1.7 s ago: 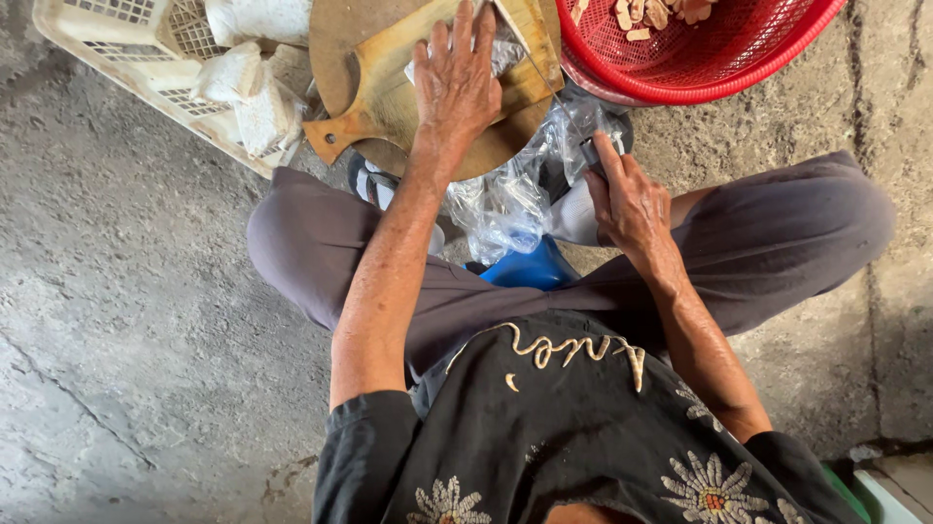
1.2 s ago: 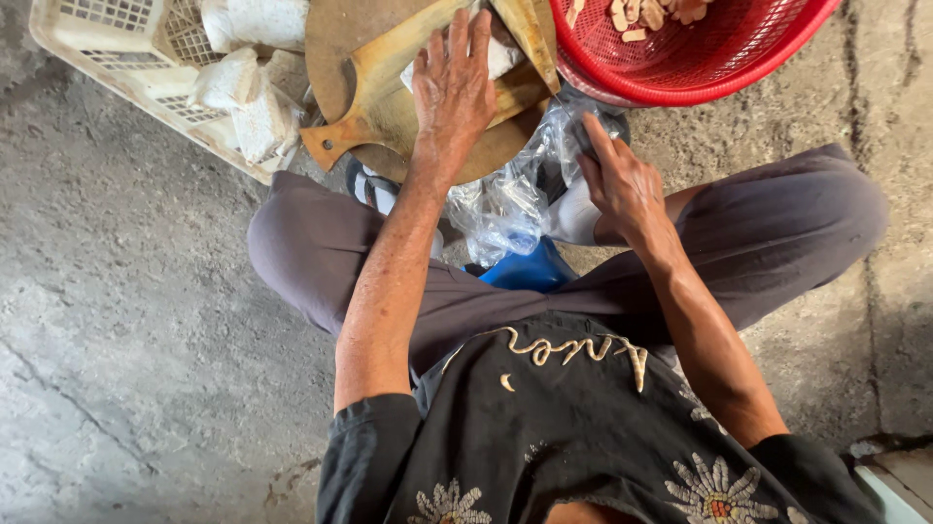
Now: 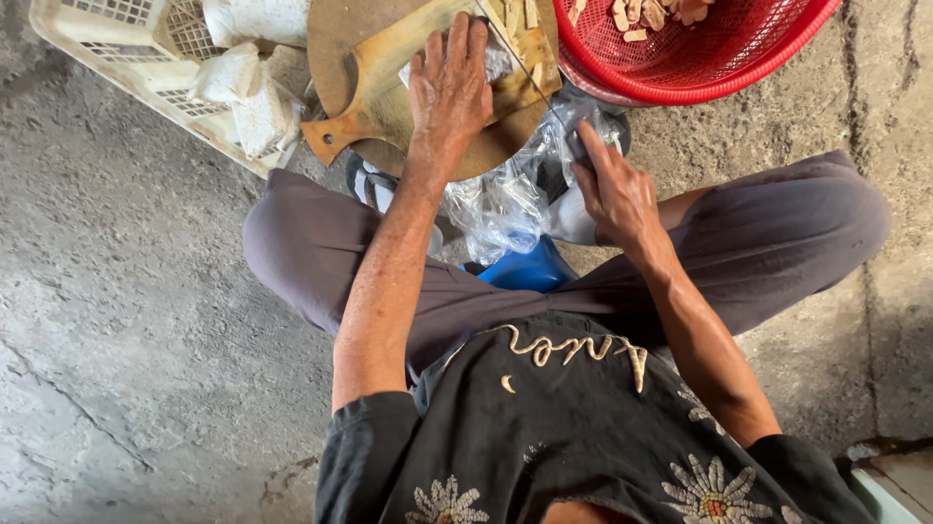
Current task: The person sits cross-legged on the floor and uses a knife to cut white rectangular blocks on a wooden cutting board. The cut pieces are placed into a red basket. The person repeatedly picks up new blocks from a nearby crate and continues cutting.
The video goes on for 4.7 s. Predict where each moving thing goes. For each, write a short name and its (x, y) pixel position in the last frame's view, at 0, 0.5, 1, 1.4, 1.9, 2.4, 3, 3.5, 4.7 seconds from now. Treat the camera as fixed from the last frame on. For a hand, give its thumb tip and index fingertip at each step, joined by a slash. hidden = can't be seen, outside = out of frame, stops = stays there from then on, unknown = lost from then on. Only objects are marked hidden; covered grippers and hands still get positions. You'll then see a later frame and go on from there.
kitchen knife with dark handle: (536, 87) (524, 67) (525, 87) (516, 75) (523, 89) (527, 78) (518, 82) (503, 76) (512, 81)
white rectangular tempeh block: (459, 64) (454, 70) (450, 67) (448, 65) (447, 68) stops
left hand: (475, 78)/(475, 24) (474, 84)/(467, 18) (467, 80)/(462, 23) (473, 83)/(462, 20) (471, 81)/(461, 24) (472, 84)/(460, 31) (478, 84)/(457, 29) (476, 85)/(456, 30) (460, 89)/(450, 41)
right hand: (576, 169)/(585, 126) (551, 137)/(556, 89) (565, 169)/(572, 124) (552, 151)/(556, 104) (563, 163)/(568, 116) (571, 156)/(577, 113) (557, 154)/(560, 112) (538, 141)/(540, 97) (555, 158)/(560, 114)

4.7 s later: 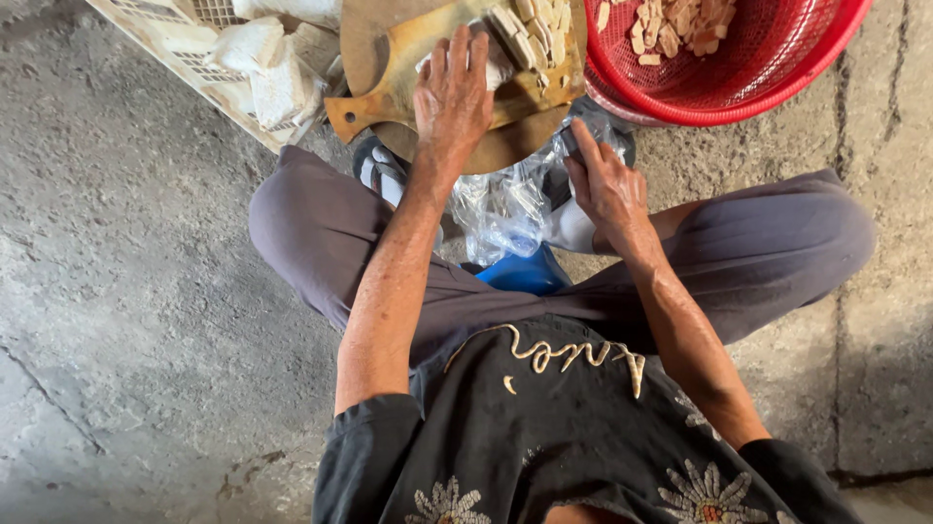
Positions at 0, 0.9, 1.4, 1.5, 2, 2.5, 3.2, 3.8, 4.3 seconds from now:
kitchen knife with dark handle: (536, 84) (544, 97) (525, 79) (530, 86) (517, 79) (530, 104) (611, 72) (561, 102) (556, 80)
white rectangular tempeh block: (465, 67) (464, 68) (464, 68) (461, 66) (459, 69) (456, 71) (473, 68) (497, 56) (496, 61)
left hand: (480, 87)/(478, 37) (480, 87)/(476, 38) (489, 89)/(476, 37) (483, 88)/(474, 41) (490, 91)/(475, 38) (474, 87)/(470, 44) (483, 97)/(479, 29) (505, 84)/(499, 19) (512, 88)/(502, 20)
right hand: (570, 165)/(581, 122) (579, 176)/(586, 132) (563, 161)/(570, 118) (566, 170)/(573, 127) (548, 151)/(554, 105) (568, 180)/(574, 134) (621, 130)/(642, 90) (593, 183)/(607, 140) (578, 146)/(588, 100)

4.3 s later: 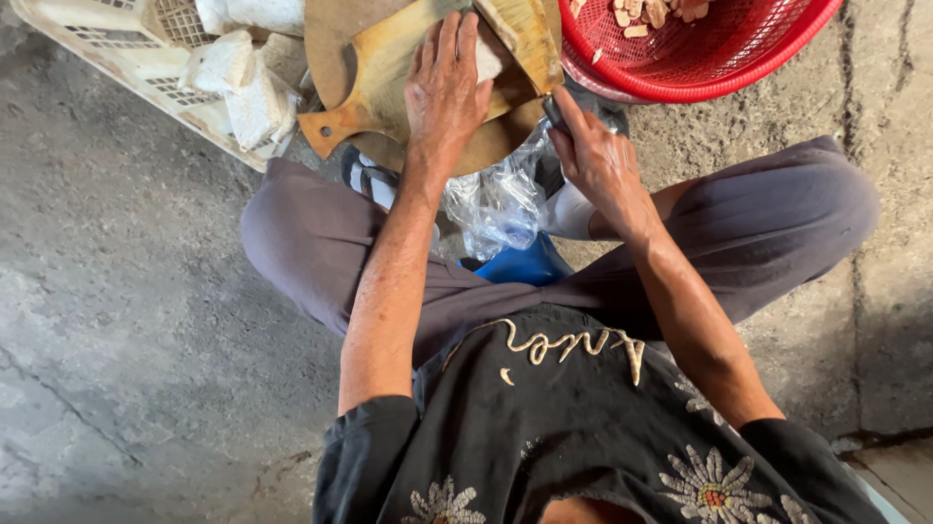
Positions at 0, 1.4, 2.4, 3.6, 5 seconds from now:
kitchen knife with dark handle: (525, 70) (533, 91) (503, 68) (519, 89) (502, 76)
left hand: (487, 80)/(467, 14) (480, 83)/(461, 20) (481, 82)/(456, 24) (462, 81)/(456, 26) (471, 93)/(454, 36)
right hand: (554, 134)/(560, 87) (577, 170)/(584, 123) (546, 142)/(551, 98) (569, 171)/(573, 125) (548, 152)/(550, 108)

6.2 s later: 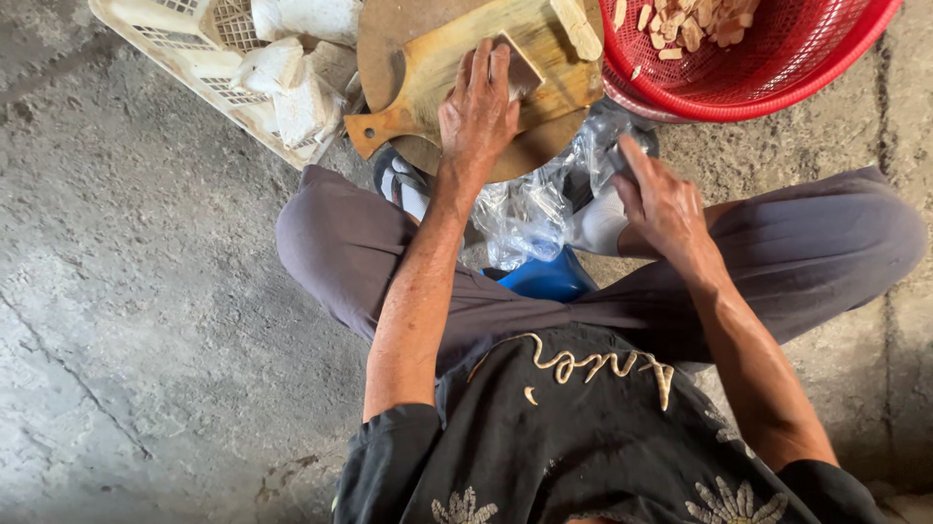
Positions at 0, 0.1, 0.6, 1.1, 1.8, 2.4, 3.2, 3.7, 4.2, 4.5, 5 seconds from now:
kitchen knife with dark handle: (576, 119) (567, 112) (596, 88) (551, 98) (600, 89) (590, 112) (593, 100) (579, 89) (585, 111) (574, 89) (580, 112)
white rectangular tempeh block: (504, 71) (502, 72) (504, 73) (502, 75) (531, 64) (528, 62) (529, 59) (521, 63) stops
left hand: (515, 101)/(500, 47) (509, 99)/(500, 44) (514, 105)/(499, 49) (516, 99)/(497, 42) (535, 96)/(521, 35) (528, 93)/(522, 34) (534, 93)/(525, 35) (537, 86)/(522, 33) (531, 92)/(517, 36) stops
right hand: (618, 181)/(627, 137) (615, 191)/(622, 147) (615, 165)/(628, 122) (582, 166)/(590, 121) (621, 177)/(640, 132) (620, 195)/(635, 150) (622, 186)/(636, 141) (608, 174)/(620, 128) (615, 190)/(627, 144) (602, 168)/(613, 124) (619, 194)/(631, 147)

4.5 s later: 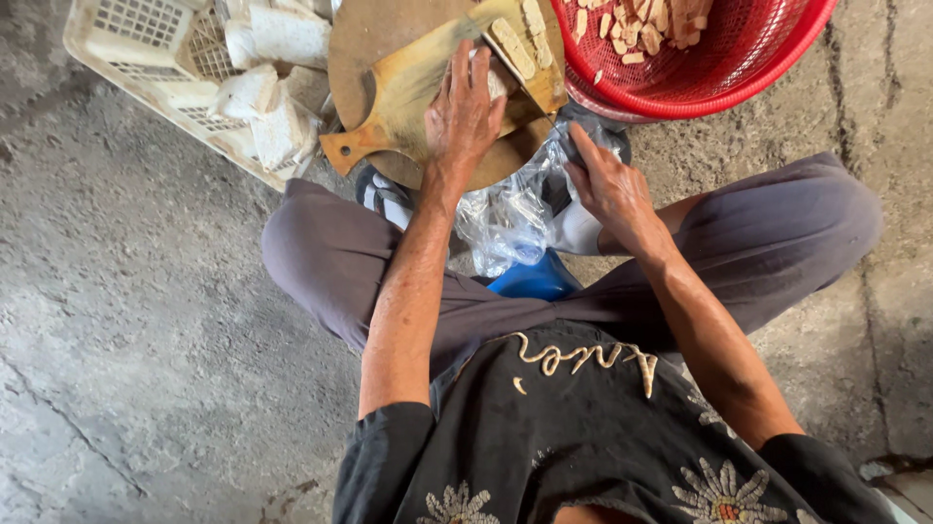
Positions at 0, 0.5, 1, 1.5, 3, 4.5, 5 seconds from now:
kitchen knife with dark handle: (536, 96) (543, 117) (602, 92) (545, 110) (525, 92) (520, 96) (542, 101)
right hand: (570, 169)/(576, 126) (587, 192)/(594, 147) (616, 152)/(629, 113) (586, 187)/(594, 144) (568, 165)/(572, 121) (559, 165)/(562, 122) (585, 179)/(592, 137)

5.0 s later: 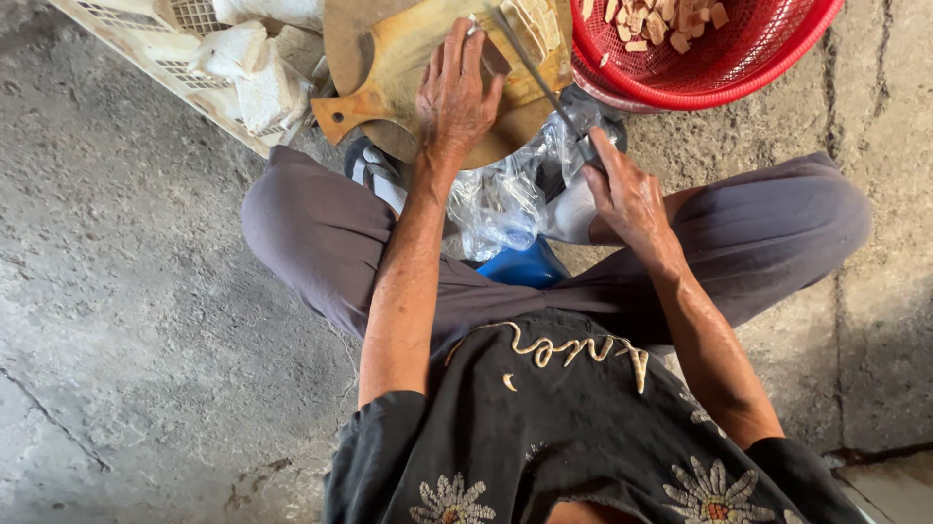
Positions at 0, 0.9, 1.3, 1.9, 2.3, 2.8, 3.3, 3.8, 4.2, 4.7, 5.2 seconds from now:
kitchen knife with dark handle: (545, 87) (546, 88) (540, 88) (535, 90) (546, 93) (543, 93) (537, 96) (532, 106) (606, 66) (536, 90) (543, 91)
left hand: (498, 80)/(476, 35) (487, 78)/(474, 43) (483, 72)/(474, 41) (495, 73)/(477, 41) (489, 67)/(476, 37) (496, 66)/(482, 41) (487, 74)/(475, 38) (491, 65)/(481, 46) (489, 66)/(480, 47) (494, 72)/(489, 44) (499, 61)/(491, 35)
right hand: (584, 171)/(595, 128) (586, 174)/(596, 131) (580, 174)/(591, 131) (578, 175)/(587, 133) (592, 178)/(602, 137) (584, 173)/(595, 130) (587, 188)/(597, 146) (579, 191)/(588, 150) (613, 136)/(635, 100) (584, 170)/(591, 128) (583, 171)/(592, 131)

